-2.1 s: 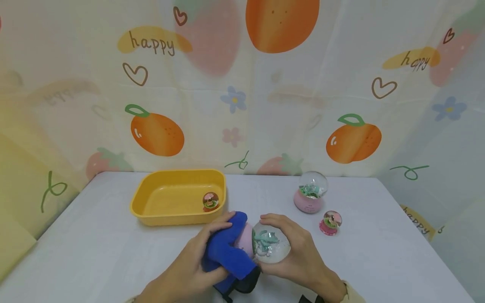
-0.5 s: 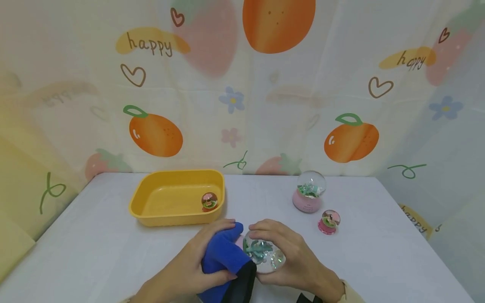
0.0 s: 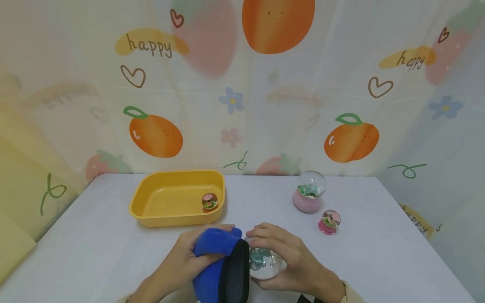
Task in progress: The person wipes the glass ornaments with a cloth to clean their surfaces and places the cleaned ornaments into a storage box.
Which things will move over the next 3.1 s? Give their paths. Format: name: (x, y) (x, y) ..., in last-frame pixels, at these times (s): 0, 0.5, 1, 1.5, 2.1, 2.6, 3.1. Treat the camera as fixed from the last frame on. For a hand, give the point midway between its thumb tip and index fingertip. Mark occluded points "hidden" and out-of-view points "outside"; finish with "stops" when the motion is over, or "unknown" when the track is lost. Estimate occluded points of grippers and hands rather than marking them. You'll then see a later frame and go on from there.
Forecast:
left hand: (225, 238) (226, 243) (230, 249) (224, 240) (214, 232) (228, 253) (222, 245)
right hand: (246, 261) (248, 256) (252, 253) (245, 263) (248, 264) (247, 273) (245, 273)

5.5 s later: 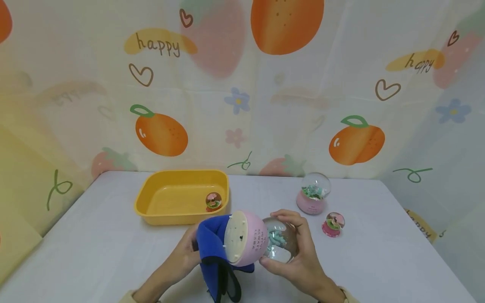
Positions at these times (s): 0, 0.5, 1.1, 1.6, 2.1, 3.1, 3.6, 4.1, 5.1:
blue cleaning cloth: hidden (238, 264) (239, 259) (244, 258) (241, 260) (232, 277) stops
large snow globe with pale pink base: (261, 239) (269, 225) (260, 226) (269, 215) (271, 214) (238, 177) (216, 171) (212, 176) (208, 183)
right hand: (263, 236) (271, 225) (264, 226) (269, 220) (269, 217) (238, 180) (215, 169) (207, 171) (207, 175)

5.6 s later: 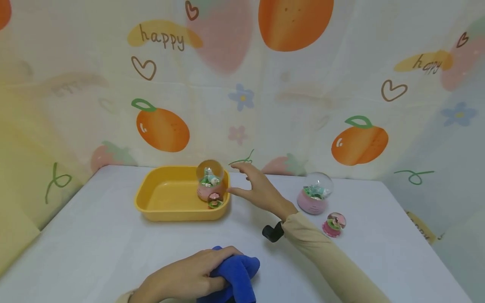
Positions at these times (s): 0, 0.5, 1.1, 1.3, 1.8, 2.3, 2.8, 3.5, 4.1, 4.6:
small snow globe with bright pink base: (334, 225) (334, 225) (334, 225) (334, 225) (334, 225) (334, 225) (334, 223) (324, 228) (295, 243) (279, 257)
left hand: (234, 271) (234, 272) (235, 271) (234, 271) (233, 272) (233, 273) (233, 274) (232, 272) (232, 268) (234, 260)
right hand: (225, 177) (245, 188) (266, 197) (275, 203) (301, 211) (313, 213) (319, 220) (310, 226) (284, 242) (269, 255)

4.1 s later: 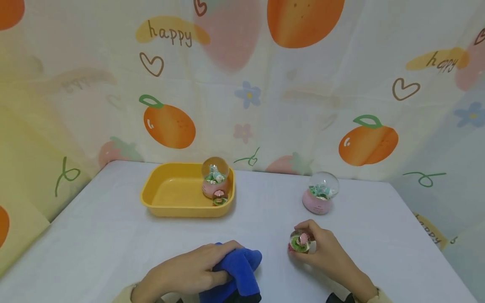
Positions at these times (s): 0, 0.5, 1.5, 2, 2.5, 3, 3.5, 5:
blue cleaning cloth: (236, 273) (237, 271) (248, 268) (254, 270) (251, 269) (254, 272) stops
small snow globe with bright pink base: (299, 243) (283, 257) (276, 260) stops
left hand: (236, 265) (238, 258) (248, 252) (255, 255) (248, 251) (255, 257) stops
right hand: (288, 241) (273, 254) (266, 256) (266, 259) (269, 261) stops

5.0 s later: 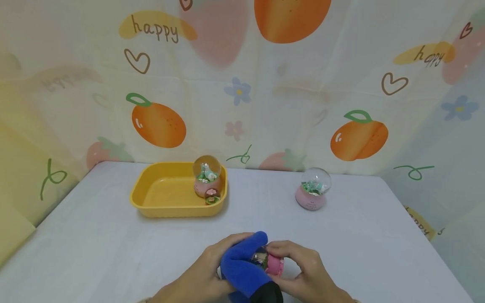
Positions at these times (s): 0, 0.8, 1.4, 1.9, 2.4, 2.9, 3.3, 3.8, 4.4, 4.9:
small snow globe with bright pink base: (267, 262) (267, 263) (268, 261) (267, 263) (267, 263) (264, 263) (263, 261) (266, 251) (260, 261) (261, 260)
left hand: (249, 254) (247, 255) (245, 256) (247, 258) (243, 258) (245, 261) (246, 259) (240, 251) (246, 258) (244, 260)
right hand: (263, 262) (264, 262) (263, 271) (266, 263) (264, 263) (263, 261) (261, 261) (266, 253) (262, 265) (262, 272)

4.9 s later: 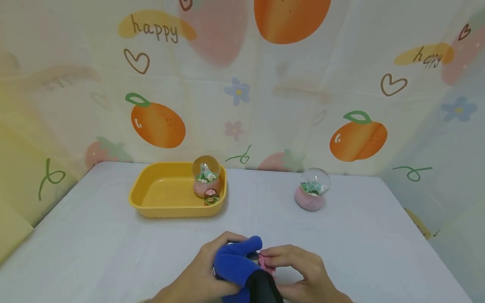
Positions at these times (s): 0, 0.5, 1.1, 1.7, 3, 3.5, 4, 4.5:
small snow globe with bright pink base: (261, 261) (258, 260) (260, 262) (259, 268) (260, 267) (269, 255) (270, 256) (275, 256)
right hand: (262, 272) (262, 259) (260, 267) (265, 275) (265, 264) (271, 243) (267, 248) (270, 251)

